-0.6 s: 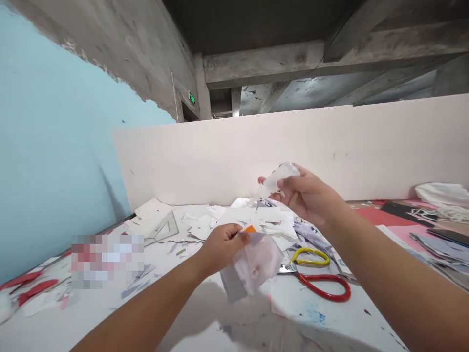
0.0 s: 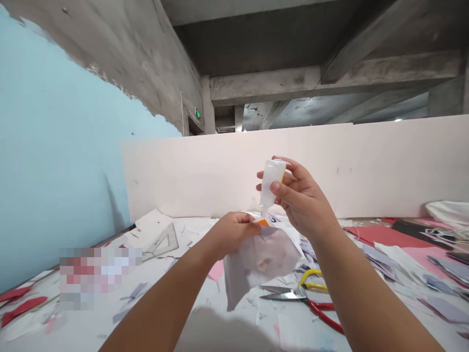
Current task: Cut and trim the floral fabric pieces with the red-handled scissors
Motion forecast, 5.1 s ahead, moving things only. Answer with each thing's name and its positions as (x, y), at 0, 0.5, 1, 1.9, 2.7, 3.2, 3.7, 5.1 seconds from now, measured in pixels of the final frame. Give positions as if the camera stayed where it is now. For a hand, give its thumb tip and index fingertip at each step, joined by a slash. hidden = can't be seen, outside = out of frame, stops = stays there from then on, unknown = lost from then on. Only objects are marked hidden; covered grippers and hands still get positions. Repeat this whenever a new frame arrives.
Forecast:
floral fabric piece: (260, 259) (249, 258) (244, 266) (246, 275) (244, 270) (245, 274) (245, 272) (237, 255)
small white glue bottle: (271, 183) (273, 176) (282, 171) (268, 186) (264, 191) (264, 192) (263, 192) (274, 185)
left hand: (260, 226)/(257, 230) (251, 224)/(250, 231) (246, 224)/(249, 233) (250, 232)/(252, 241) (247, 232)/(246, 240) (250, 234)/(252, 241) (250, 234)/(251, 242) (233, 229)/(234, 233)
right hand: (272, 181)/(274, 159) (273, 182)/(275, 158) (283, 180)/(289, 145) (273, 186)/(267, 180) (267, 188)/(261, 186) (264, 190)/(260, 188) (264, 189)/(260, 189) (259, 198)/(269, 190)

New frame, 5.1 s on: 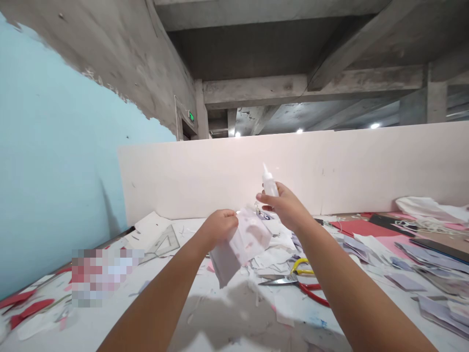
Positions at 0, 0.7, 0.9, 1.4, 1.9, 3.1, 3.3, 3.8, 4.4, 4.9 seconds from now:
floral fabric piece: (240, 244) (241, 247) (241, 246) (243, 232) (246, 229) (245, 191) (242, 201) (229, 196) (230, 197) (237, 212)
small white glue bottle: (270, 185) (260, 193) (259, 190) (261, 214) hidden hidden hidden (238, 271) stops
scissors with red and yellow handles: (293, 280) (293, 280) (293, 280) (293, 280) (293, 280) (293, 280) (293, 280) (293, 280) (297, 279) (297, 251)
left hand: (236, 224)/(237, 227) (239, 221)/(236, 229) (239, 219)/(239, 226) (238, 216)/(240, 218) (242, 212)/(241, 217) (229, 215)/(237, 212) (231, 205)/(237, 209) (233, 216)/(233, 211) (236, 215)/(229, 215) (243, 228)/(238, 226)
right hand: (257, 197)/(265, 190) (248, 212)/(257, 194) (247, 211)/(258, 192) (254, 234)/(254, 227) (260, 274)/(248, 261) (251, 206)/(252, 202) (248, 208)/(253, 205) (261, 209)/(264, 205) (325, 293)/(307, 281) (285, 258)/(291, 266)

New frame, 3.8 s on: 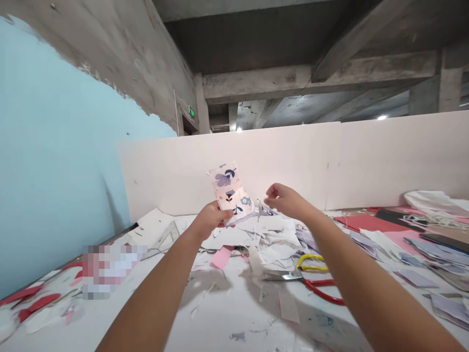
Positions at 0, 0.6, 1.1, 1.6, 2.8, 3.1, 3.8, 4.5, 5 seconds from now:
floral fabric piece: (231, 192) (232, 192) (240, 207) (233, 222) (231, 217) (231, 216) (231, 216) (230, 214) (233, 216)
scissors with red and yellow handles: (300, 276) (302, 276) (303, 248) (275, 247) (264, 243) stops
left hand: (235, 212)/(235, 207) (238, 211)/(231, 211) (246, 224)/(240, 222) (239, 232)/(235, 231) (232, 223)/(229, 224) (236, 223)/(232, 224) (237, 224)/(233, 224) (236, 224)/(232, 224) (238, 227)/(234, 224)
right hand: (264, 204)/(268, 200) (332, 290)/(312, 278) (290, 254)/(296, 263) (263, 254)/(276, 255) (255, 246)/(265, 254) (256, 244)/(265, 253) (258, 242)/(267, 254) stops

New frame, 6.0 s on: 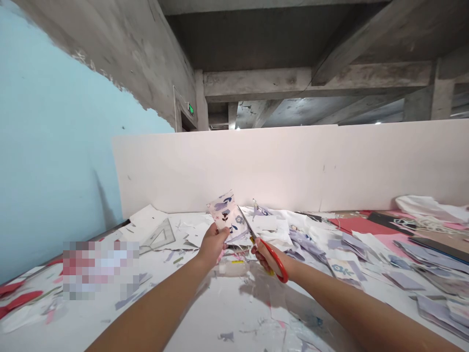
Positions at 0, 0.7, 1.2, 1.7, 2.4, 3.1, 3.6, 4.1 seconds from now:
floral fabric piece: (229, 217) (230, 216) (232, 217) (236, 217) (253, 238) (244, 266) (243, 279) (234, 248)
scissors with red and yellow handles: (258, 242) (260, 241) (259, 240) (262, 240) (264, 235) (266, 231) (268, 229) (271, 223)
left hand: (230, 227)/(228, 226) (232, 228)/(231, 226) (235, 231)/(234, 229) (240, 235)/(239, 234) (242, 247)/(245, 245) (244, 235)/(243, 237) (249, 242)/(250, 239) (236, 223)/(238, 223)

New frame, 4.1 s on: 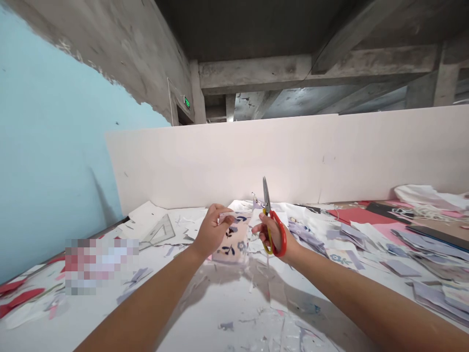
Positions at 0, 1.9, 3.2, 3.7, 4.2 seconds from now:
floral fabric piece: (232, 242) (239, 241) (245, 284) (235, 240) hidden
scissors with red and yellow handles: (269, 216) (268, 217) (257, 222) (258, 226) (253, 235)
left hand: (233, 217)/(236, 216) (230, 227)/(237, 228) (246, 244)/(249, 247) (231, 217)/(232, 217) unknown
right hand: (260, 213)/(261, 225) (255, 216)/(261, 225) (251, 237)/(260, 234) (252, 226)/(257, 238) (251, 237)/(250, 251)

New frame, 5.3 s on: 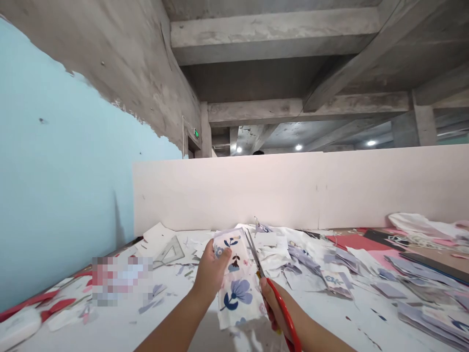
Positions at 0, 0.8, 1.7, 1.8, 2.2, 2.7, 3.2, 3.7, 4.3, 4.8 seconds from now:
floral fabric piece: (237, 277) (243, 292) (242, 288) (243, 287) (247, 287) (247, 286) (247, 288) (249, 290) stops
left hand: (232, 245)/(226, 237) (234, 257)/(226, 248) (231, 258)/(229, 247) (231, 258)/(229, 247) (234, 259)/(231, 248) (235, 258)/(231, 248) (235, 259)/(232, 247) (237, 262)/(233, 252) stops
right hand: (259, 274)/(263, 300) (264, 278)/(266, 294) (263, 291)/(264, 311) (263, 289)/(263, 310) (268, 282)/(271, 308) (264, 284)/(272, 307) (262, 286)/(269, 307) (263, 284)/(270, 306) (262, 282)/(273, 306) (262, 282)/(274, 303)

